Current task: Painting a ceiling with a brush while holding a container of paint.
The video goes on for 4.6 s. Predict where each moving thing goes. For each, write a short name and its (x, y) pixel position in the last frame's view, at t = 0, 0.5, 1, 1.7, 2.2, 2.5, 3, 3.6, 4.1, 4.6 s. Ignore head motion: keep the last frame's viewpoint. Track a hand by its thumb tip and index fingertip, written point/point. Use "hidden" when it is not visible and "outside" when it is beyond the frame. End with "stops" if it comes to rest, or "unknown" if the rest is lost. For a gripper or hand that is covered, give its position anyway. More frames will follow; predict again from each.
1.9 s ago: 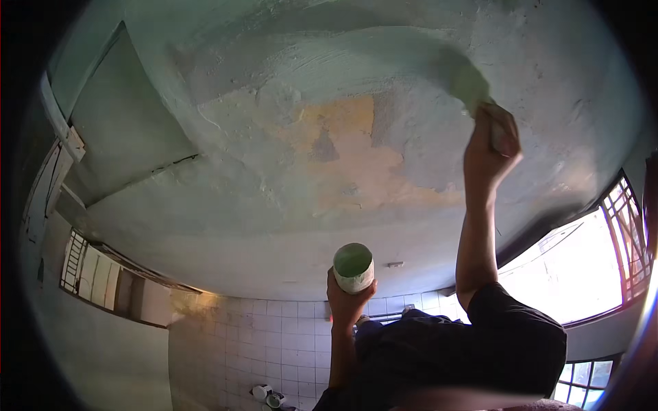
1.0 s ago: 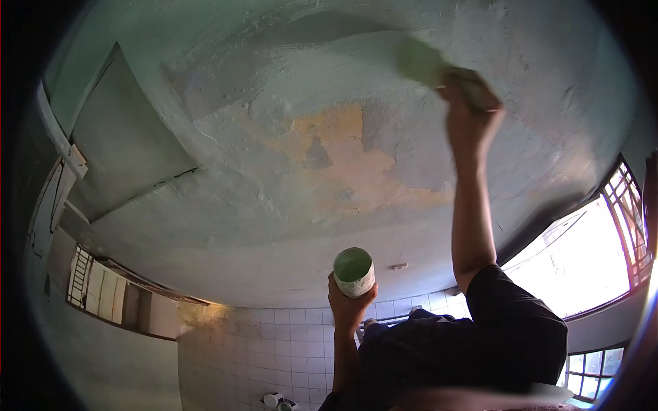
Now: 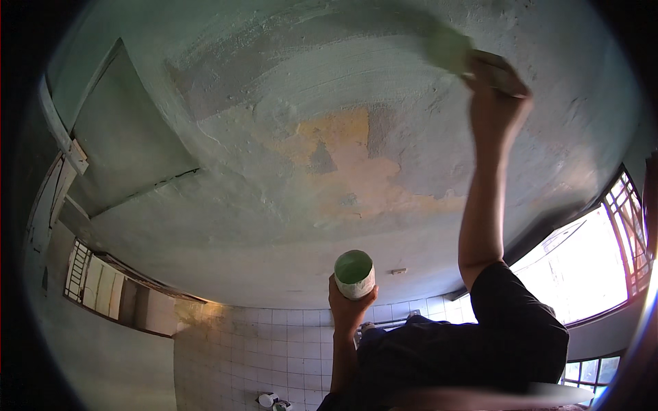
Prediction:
wide paintbrush coated in green paint: (468, 61) (273, 72) (473, 88) (328, 122) (413, 86) (312, 110) (409, 93) (489, 79) (321, 149) (458, 132)
right hand: (477, 61)/(468, 54) (242, 121)/(246, 109) (482, 94)/(478, 85) (339, 141)/(331, 139) (376, 118)/(381, 98) (317, 131)/(313, 125) (391, 122)/(383, 116) (483, 84)/(481, 74) (332, 172)/(325, 167) (451, 150)/(449, 148)

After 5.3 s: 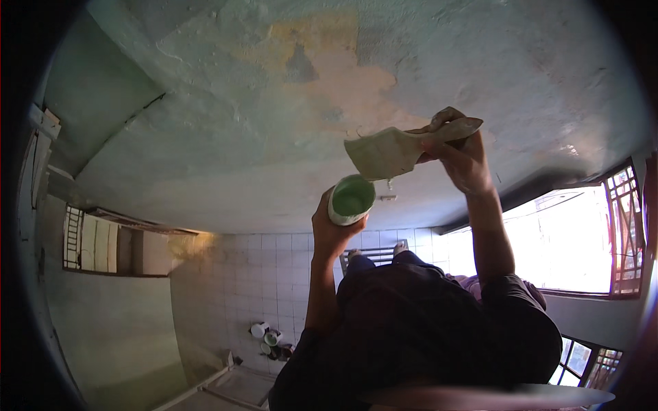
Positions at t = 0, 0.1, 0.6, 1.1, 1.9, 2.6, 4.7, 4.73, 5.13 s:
wide paintbrush coated in green paint: (406, 147) (408, 159) (371, 206) (352, 209) (357, 210) (354, 211) (402, 152) (407, 151) (392, 111)
white cup of green paint: (351, 199) (354, 201) (355, 211) (352, 216) (354, 217) (353, 217) (367, 195) (370, 193) (363, 199)
left hand: (368, 214)/(345, 188) (369, 214)/(346, 187) (368, 230)/(352, 193) (368, 234)/(349, 195) (372, 239)/(353, 196) (371, 238)/(351, 197) (380, 215)/(353, 184) stops
right hand: (429, 138)/(432, 125) (429, 153)/(433, 134) (383, 214)/(380, 205) (366, 210)/(362, 205) (364, 214)/(362, 208) (359, 216)/(357, 211) (437, 144)/(426, 143) (434, 146)/(424, 145) (421, 114)/(411, 104)

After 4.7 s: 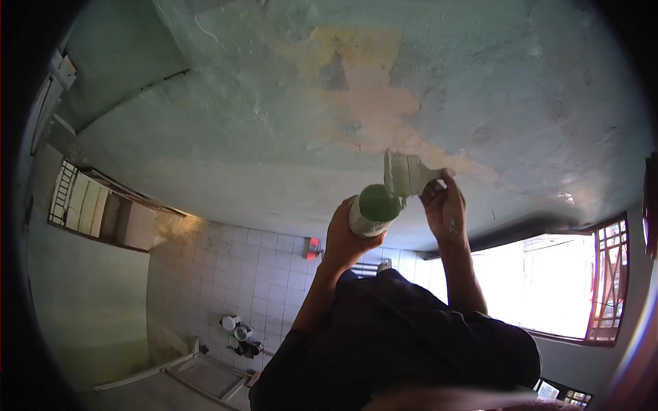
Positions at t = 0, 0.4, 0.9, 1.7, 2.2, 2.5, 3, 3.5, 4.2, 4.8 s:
wide paintbrush coated in green paint: (416, 175) (412, 135) (564, 11) (572, 23) outside outside outside outside outside (551, 11)
white cup of green paint: (374, 210) (366, 214) (347, 221) (359, 218) (348, 224) (350, 225) (347, 225) (343, 225) (346, 222) (364, 222)
left hand: (381, 233)/(360, 199) (380, 237)/(358, 204) (366, 242)/(340, 213) (377, 241)/(353, 210) (368, 244)/(343, 217) (369, 243)/(344, 216) (366, 244)/(340, 218) (362, 244)/(334, 217) (365, 242)/(339, 215) (380, 244)/(358, 214)
right hand: (443, 174)/(434, 171) (439, 142)/(431, 132) (557, 5)/(561, 5) (574, 26)/(577, 25) outside outside outside outside outside (524, 17)/(531, 10)

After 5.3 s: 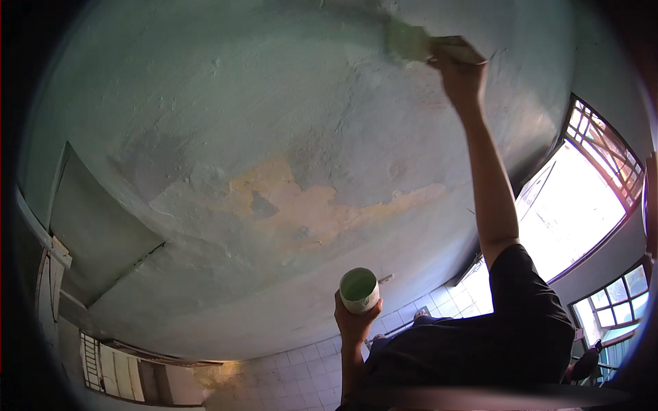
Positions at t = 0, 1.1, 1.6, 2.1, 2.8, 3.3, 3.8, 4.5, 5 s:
wide paintbrush coated in green paint: (427, 45) (338, 28) (459, 23) (303, 32) (441, 1) (378, 14) (323, 88) (277, 125) (452, 73)
white cup of green paint: (360, 290) (353, 289) (356, 290) (367, 281) (370, 280) (377, 279) (375, 281) (367, 286) (356, 298)
left hand: (381, 300)/(352, 285) (379, 298)/(350, 283) (379, 301)/(350, 285) (388, 294)/(358, 276) (393, 292)/(365, 275) (397, 293)/(369, 273) (397, 293)/(371, 277) (388, 298)/(361, 283) (376, 308)/(347, 293)
right hand: (432, 46)/(428, 41) (342, 44)/(333, 40) (460, 22)/(453, 17) (323, 27)/(318, 22) (457, 3)/(448, 3) (394, 12)/(387, 9) (346, 89)/(341, 85) (293, 146)/(286, 146) (444, 81)/(442, 78)

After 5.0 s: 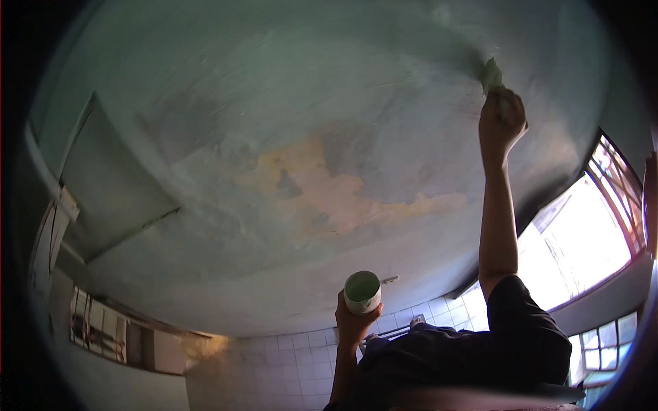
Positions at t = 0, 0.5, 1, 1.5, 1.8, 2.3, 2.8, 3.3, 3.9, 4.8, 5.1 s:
wide paintbrush coated in green paint: (495, 86) (269, 182) (434, 147) (335, 203) (445, 162) (368, 204) (379, 261) (370, 283) (369, 300) (368, 296) (371, 292)
white cup of green paint: (363, 292) (348, 297) (345, 301) (352, 296) (354, 293) (354, 297) (354, 296) (360, 300) (368, 305) (367, 303) (369, 296)
left hand: (381, 305)/(355, 286) (371, 307)/(343, 294) (368, 310)/(340, 297) (374, 306)/(348, 293) (376, 304)/(350, 289) (374, 306)/(349, 292) (371, 304)/(346, 286) (376, 309)/(352, 289) (387, 315)/(363, 290) (385, 311)/(358, 288) (390, 306)/(364, 283)
right hand: (485, 93)/(484, 90) (289, 208)/(279, 204) (434, 160)/(433, 156) (346, 212)/(344, 209) (450, 171)/(451, 169) (383, 215)/(380, 214) (391, 255)/(386, 242) (380, 287)/(376, 278) (369, 296)/(372, 293) (371, 299)/(374, 296) (374, 293)/(376, 289)

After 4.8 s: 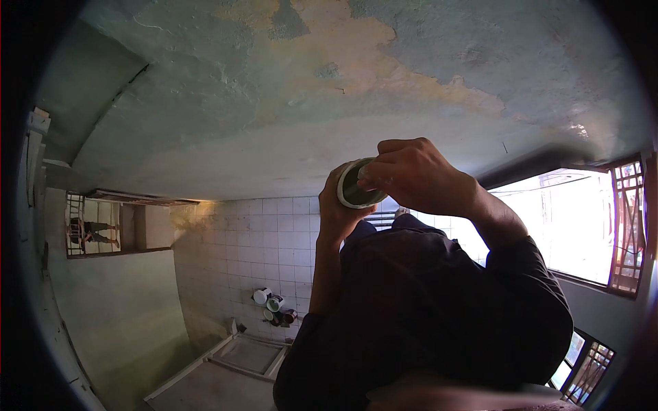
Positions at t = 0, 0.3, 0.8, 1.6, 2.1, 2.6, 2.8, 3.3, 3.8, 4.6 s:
wide paintbrush coated in green paint: (365, 179) (370, 174) (380, 168) (386, 168) (391, 163) (393, 157) (387, 139) (409, 117) (386, 74) outside
white cup of green paint: (360, 184) (365, 176) (374, 166) (376, 166) (375, 165) (367, 156) (368, 150) (369, 148) (359, 153) (320, 168)
left hand: (379, 199)/(353, 163) (386, 195)/(361, 158) (390, 193)/(364, 150) (392, 188)/(364, 152) (391, 184)/(364, 152) (387, 173)/(359, 145) (386, 168)/(357, 140) (387, 167)/(357, 138) (378, 171)/(346, 145) (345, 178)/(309, 165)
right hand: (368, 183)/(372, 180) (374, 177)/(377, 171) (397, 201)/(400, 191) (404, 197)/(415, 186) (418, 191)/(425, 186) (418, 202)/(431, 201) (436, 186)/(448, 179) (456, 127)/(447, 122) (426, 87)/(416, 83) outside

